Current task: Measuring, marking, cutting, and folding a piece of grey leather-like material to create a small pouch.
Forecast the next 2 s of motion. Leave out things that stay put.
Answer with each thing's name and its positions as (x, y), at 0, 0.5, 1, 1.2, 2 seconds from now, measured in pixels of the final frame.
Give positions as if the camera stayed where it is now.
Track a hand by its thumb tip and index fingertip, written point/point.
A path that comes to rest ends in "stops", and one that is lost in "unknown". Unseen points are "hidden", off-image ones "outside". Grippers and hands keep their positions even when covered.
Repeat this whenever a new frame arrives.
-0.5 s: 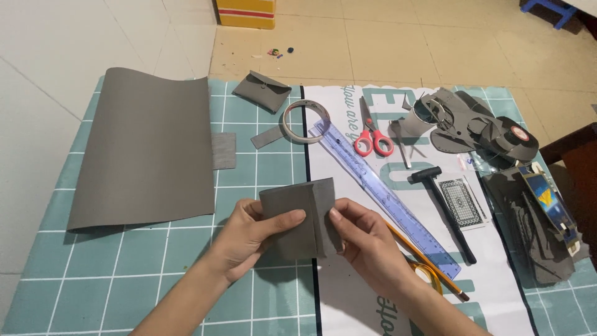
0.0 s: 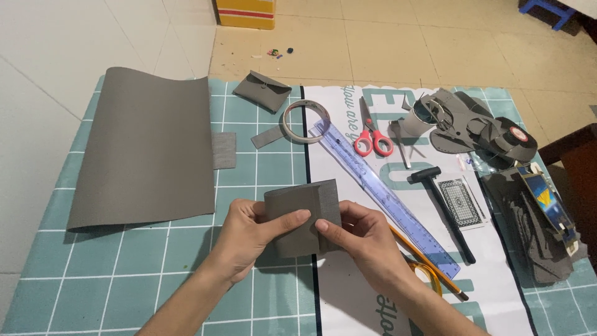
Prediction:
small folded grey leather piece: (303, 219) (307, 223) (308, 224) (315, 226) (308, 222)
left hand: (305, 214)/(307, 213) (307, 219)/(309, 218) (309, 218)/(309, 226) (312, 233)/(306, 228) (302, 214)/(298, 232)
right hand: (321, 223)/(315, 215) (321, 227)/(318, 219) (320, 227)/(322, 221) (326, 229)/(327, 224) (319, 230)/(324, 226)

